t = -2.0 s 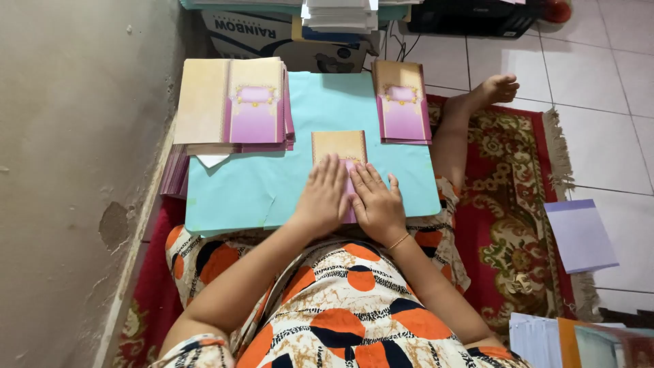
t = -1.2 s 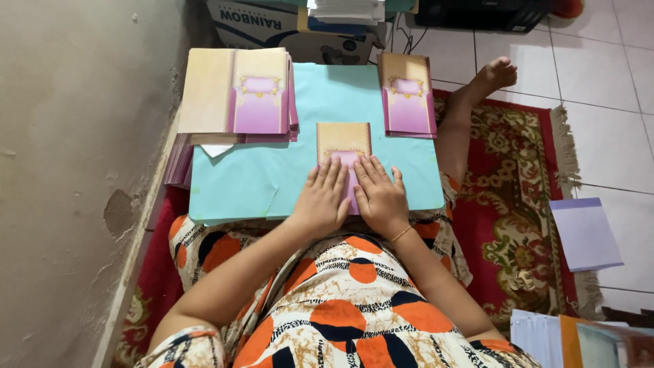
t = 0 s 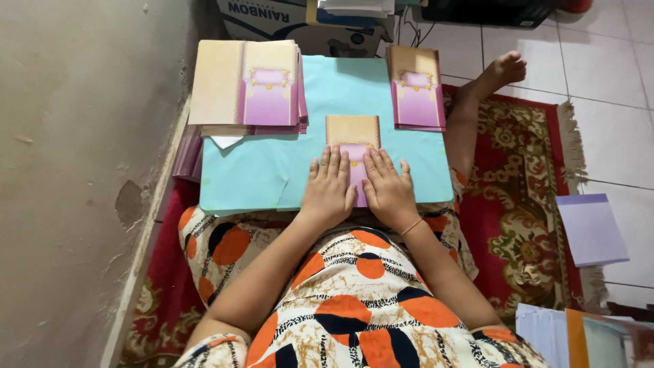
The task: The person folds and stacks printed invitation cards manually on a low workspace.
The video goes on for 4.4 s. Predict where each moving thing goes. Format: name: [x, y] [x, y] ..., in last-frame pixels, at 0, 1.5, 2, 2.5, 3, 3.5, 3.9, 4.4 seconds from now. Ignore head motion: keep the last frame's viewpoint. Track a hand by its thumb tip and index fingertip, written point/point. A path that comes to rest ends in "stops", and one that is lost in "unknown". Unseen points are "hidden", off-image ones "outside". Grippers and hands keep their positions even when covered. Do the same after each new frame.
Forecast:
right hand: [363, 181]/[363, 155] [357, 146]/[364, 118] [355, 161]/[360, 134] [360, 189]/[362, 161] [360, 192]/[361, 162] [359, 166]/[363, 139] [356, 155]/[360, 129] [361, 190]/[361, 162]

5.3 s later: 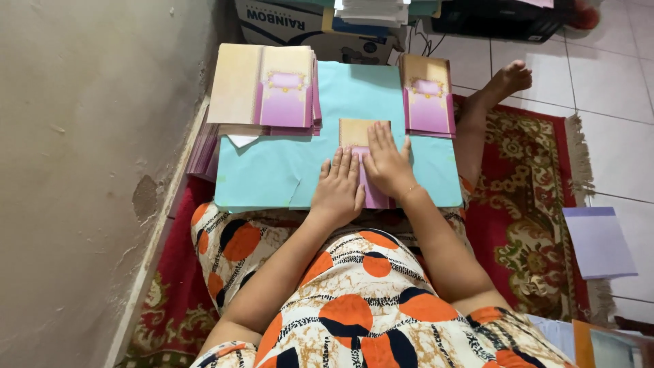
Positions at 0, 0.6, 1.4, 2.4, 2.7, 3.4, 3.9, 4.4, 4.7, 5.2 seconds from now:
pink and gold invitation card: [366, 164] [367, 163] [423, 93] stops
pink and gold invitation card: [261, 86] [261, 86] [261, 86] [355, 158] [353, 157] [354, 164] [358, 161] stops
left hand: [363, 187]/[355, 155] [348, 171]/[345, 143] [266, 131]/[270, 111] [370, 217]/[369, 186] [347, 172]/[337, 144] [346, 181]/[340, 150] [341, 179]/[341, 149] stops
right hand: [365, 155]/[369, 129] [379, 201]/[366, 186] [419, 132]/[412, 114] [436, 126]/[437, 104] [360, 200]/[358, 169] [362, 214]/[352, 180] [361, 211]/[345, 186] [358, 170]/[343, 148] [366, 201]/[347, 181] [365, 217]/[348, 195]

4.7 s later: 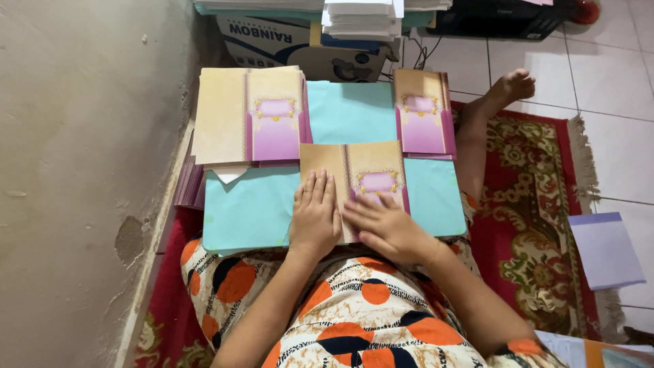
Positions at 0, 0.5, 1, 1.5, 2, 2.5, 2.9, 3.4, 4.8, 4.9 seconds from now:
left hand: [336, 208]/[332, 176] [336, 208]/[332, 176] [336, 208]/[333, 177] [336, 207]/[332, 175] [336, 206]/[332, 176] [347, 214]/[338, 180] [354, 181]/[346, 148] [354, 200]/[352, 165] [361, 206]/[353, 169] [369, 239]/[365, 196]
right hand: [362, 235]/[341, 214] [362, 252]/[343, 228] [349, 217]/[338, 186] [345, 202]/[342, 169] [339, 185]/[335, 157] [372, 210]/[375, 180] stops

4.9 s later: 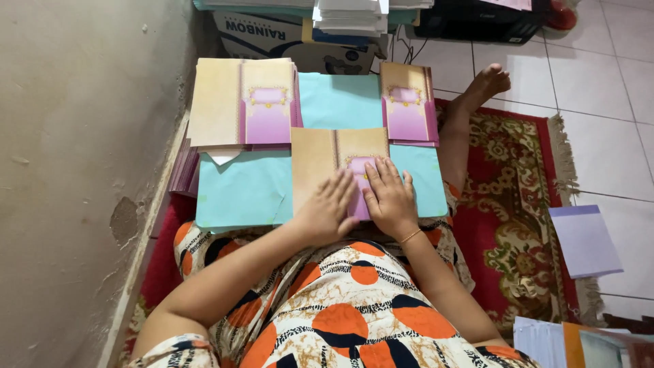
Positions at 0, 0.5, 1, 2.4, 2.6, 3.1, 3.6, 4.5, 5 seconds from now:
left hand: [359, 221]/[355, 181] [355, 193]/[344, 156] [348, 168]/[333, 134] [359, 231]/[353, 185] [354, 185]/[343, 150] [334, 226]/[331, 177] [356, 219]/[335, 172] [349, 162]/[332, 132] [344, 159]/[333, 131]
right hand: [362, 190]/[365, 165] [362, 190]/[365, 165] [362, 190]/[364, 165] [359, 190]/[362, 165] [360, 189]/[362, 164] [349, 212]/[358, 170] [358, 211]/[359, 175] [351, 182]/[352, 158] [351, 183]/[351, 157]

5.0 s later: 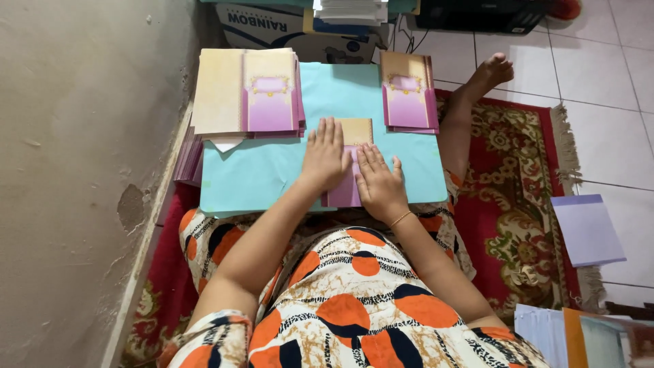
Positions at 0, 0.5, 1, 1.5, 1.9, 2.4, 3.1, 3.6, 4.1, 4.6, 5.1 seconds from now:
left hand: [349, 152]/[339, 124] [353, 180]/[343, 149] [353, 201]/[346, 167] [350, 196]/[338, 161] [349, 154]/[332, 124] [349, 168]/[336, 138] [345, 150]/[329, 121] [346, 187]/[334, 155] stops
right hand: [356, 175]/[356, 149] [356, 176]/[356, 150] [357, 177]/[356, 151] [355, 179]/[354, 153] [355, 178]/[354, 152] [355, 179]/[354, 154] [356, 179]/[355, 153] [348, 154]/[351, 129] [349, 171]/[354, 143] [352, 185]/[354, 155] [354, 189]/[356, 158]

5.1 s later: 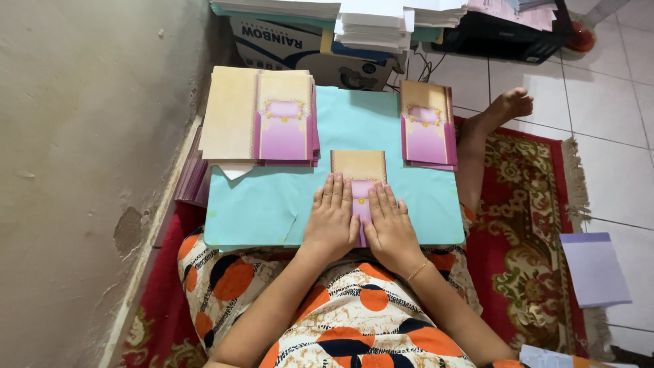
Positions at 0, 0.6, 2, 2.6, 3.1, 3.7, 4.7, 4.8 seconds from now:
pink and gold invitation card: [360, 197] [359, 197] [358, 196] [358, 198] [452, 113] [426, 120] stops
pink and gold invitation card: [256, 113] [256, 113] [256, 113] [256, 113] [256, 113] [291, 128] [359, 192] [360, 193]
left hand: [357, 217]/[347, 181] [357, 217]/[347, 182] [355, 214]/[344, 180] [346, 205]/[346, 174] [259, 160]/[258, 129] [283, 158]/[292, 153] [341, 214]/[331, 181] [341, 215]/[330, 181]
right hand: [365, 221]/[368, 190] [364, 232]/[367, 200] [359, 188]/[363, 161] [361, 243]/[353, 212] [463, 154]/[457, 134] [418, 155]/[417, 134] [352, 209]/[346, 178] [357, 247]/[346, 212]

